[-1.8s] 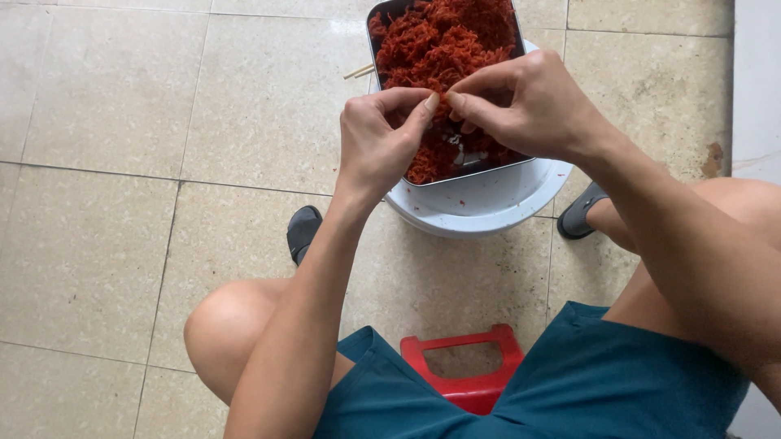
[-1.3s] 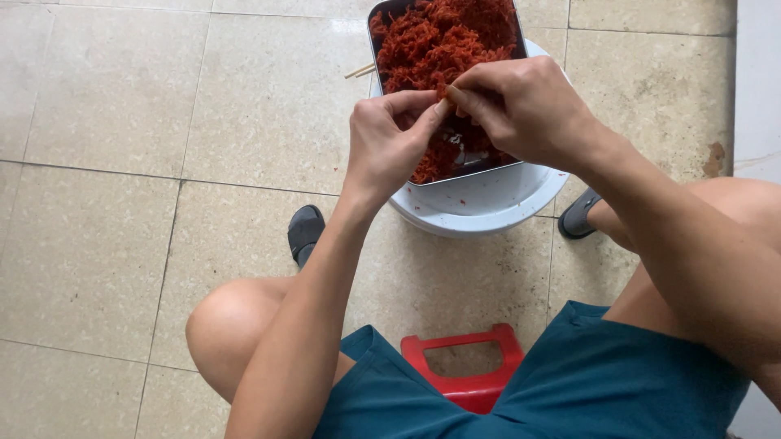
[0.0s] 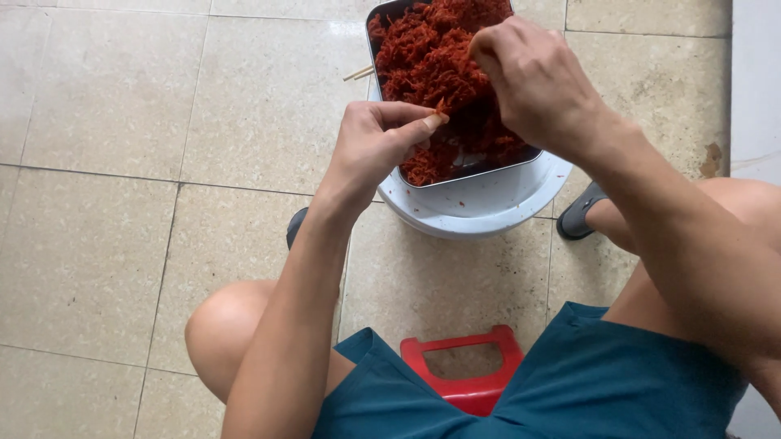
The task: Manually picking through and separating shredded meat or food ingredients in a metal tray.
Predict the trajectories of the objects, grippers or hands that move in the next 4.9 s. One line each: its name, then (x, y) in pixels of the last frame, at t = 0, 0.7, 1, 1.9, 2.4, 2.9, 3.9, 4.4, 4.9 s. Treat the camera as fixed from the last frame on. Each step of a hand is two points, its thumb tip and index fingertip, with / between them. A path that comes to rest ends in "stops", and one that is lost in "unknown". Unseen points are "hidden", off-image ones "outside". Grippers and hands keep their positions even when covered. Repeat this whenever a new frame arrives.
small piece of red shredded meat: (442, 115) (463, 84) (459, 87) (440, 91) (439, 95) (432, 118) (435, 101) (446, 85) (443, 83)
left hand: (434, 125)/(440, 117) (455, 130)/(432, 153) (444, 119)/(429, 81) (427, 94)/(442, 102) (429, 87)/(430, 114) (393, 70)/(409, 96) (421, 74)/(438, 97) (439, 97)/(439, 83) (438, 98)/(439, 80)
right hand: (481, 53)/(478, 58) (470, 90)/(467, 88) (468, 94)/(466, 98) (452, 93)/(452, 89) (443, 106)/(453, 99) (442, 123)/(448, 111) (447, 113)/(433, 103) (457, 97)/(445, 87) (455, 101)/(446, 89)

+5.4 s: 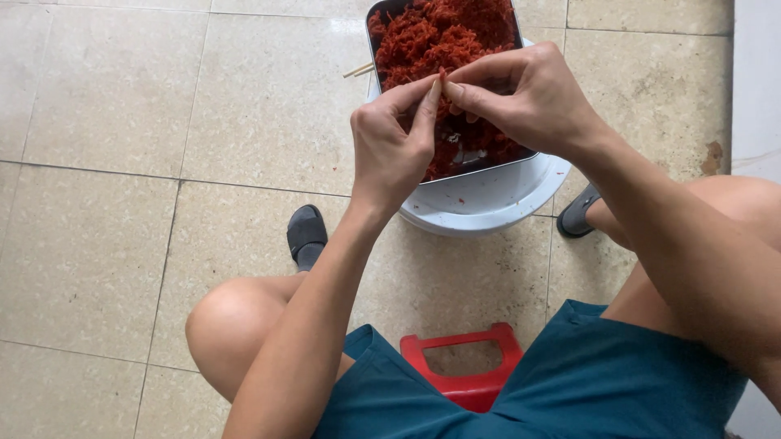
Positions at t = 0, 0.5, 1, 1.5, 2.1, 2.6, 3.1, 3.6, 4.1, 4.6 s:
small piece of red shredded meat: (443, 77) (445, 78) (445, 87) (448, 90) (447, 91) (433, 73) (426, 98) (428, 100) (397, 118) (433, 90)
left hand: (439, 95)/(441, 75) (439, 94)/(440, 79) (442, 104)/(445, 84) (440, 110)/(449, 90) (438, 103)/(443, 87) (396, 78)/(399, 68) (413, 89)/(417, 79) (403, 87)/(409, 81) (363, 72)/(401, 67) (428, 105)/(438, 71)
right hand: (453, 98)/(446, 83) (460, 85)/(453, 72) (460, 96)/(452, 81) (461, 98)/(456, 87) (457, 99)/(452, 87) (471, 78)/(467, 71) (449, 119)/(451, 102) (451, 116)/(447, 104) (453, 118)/(444, 110) (449, 104)/(440, 87)

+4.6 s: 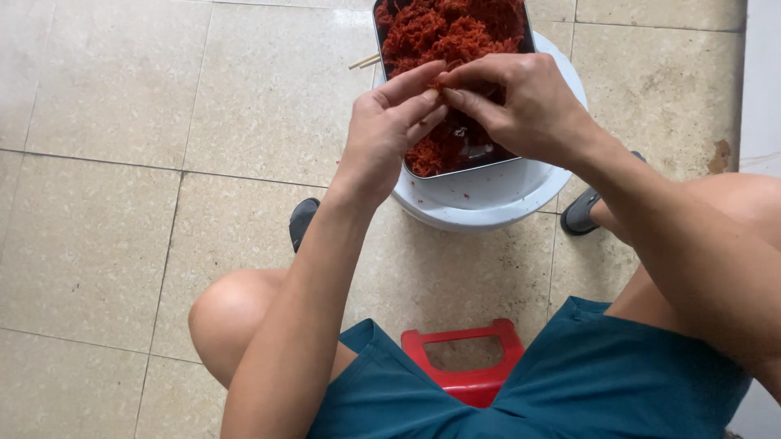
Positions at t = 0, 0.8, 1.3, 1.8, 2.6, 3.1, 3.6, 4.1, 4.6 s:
small piece of red shredded meat: (437, 85) (445, 76) (462, 67) (448, 78) (448, 74) (447, 88) (444, 83) (443, 89) (452, 79)
left hand: (432, 100)/(442, 66) (434, 83)/(440, 86) (453, 123)/(444, 124) (440, 91)/(452, 89) (443, 84)/(443, 73) (412, 67)/(413, 65) (444, 83)/(443, 82) (432, 81)/(433, 83) (428, 77)/(457, 94)
right hand: (453, 99)/(444, 82) (457, 74)/(451, 78) (469, 71)/(461, 72) (460, 84)/(447, 76) (455, 88)/(448, 87) (462, 93)/(465, 87) (454, 93)/(454, 98) (460, 95)/(464, 89) (473, 82)/(470, 79)

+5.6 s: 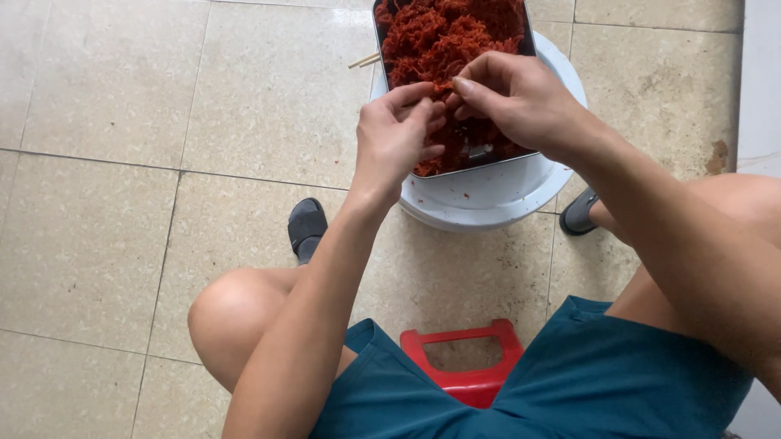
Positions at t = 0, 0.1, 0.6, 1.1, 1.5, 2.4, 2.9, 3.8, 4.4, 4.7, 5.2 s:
left hand: (426, 100)/(431, 85) (439, 113)/(434, 84) (455, 107)/(454, 101) (433, 93)/(436, 87) (440, 101)/(443, 85) (444, 93)/(441, 80) (448, 112)/(442, 90) (437, 95)/(437, 85) (443, 95)/(442, 80) (431, 94)/(426, 78) (432, 92)/(429, 82)
right hand: (461, 87)/(454, 93) (466, 90)/(463, 95) (470, 87)/(469, 91) (466, 97)/(469, 85) (463, 102)/(456, 90) (468, 96)/(460, 84) (462, 105)/(453, 93) (458, 100)/(453, 85) (460, 97)/(454, 83) (468, 85)/(462, 74) (464, 91)/(459, 87)

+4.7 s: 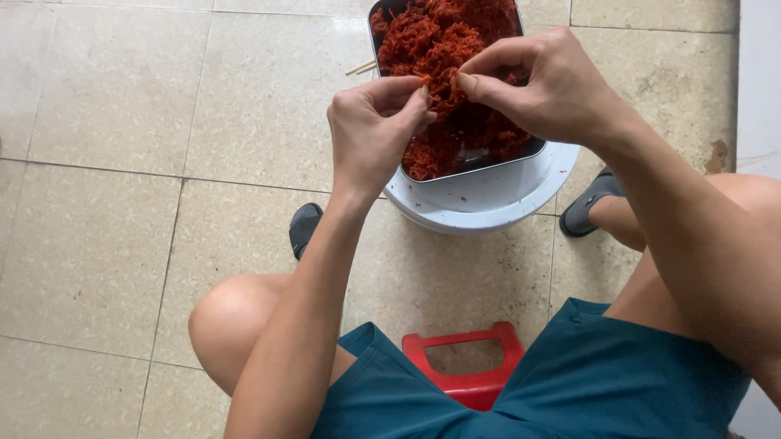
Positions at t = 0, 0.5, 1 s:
left hand: (428, 97)/(423, 81) (428, 94)/(426, 86) (445, 104)/(444, 97)

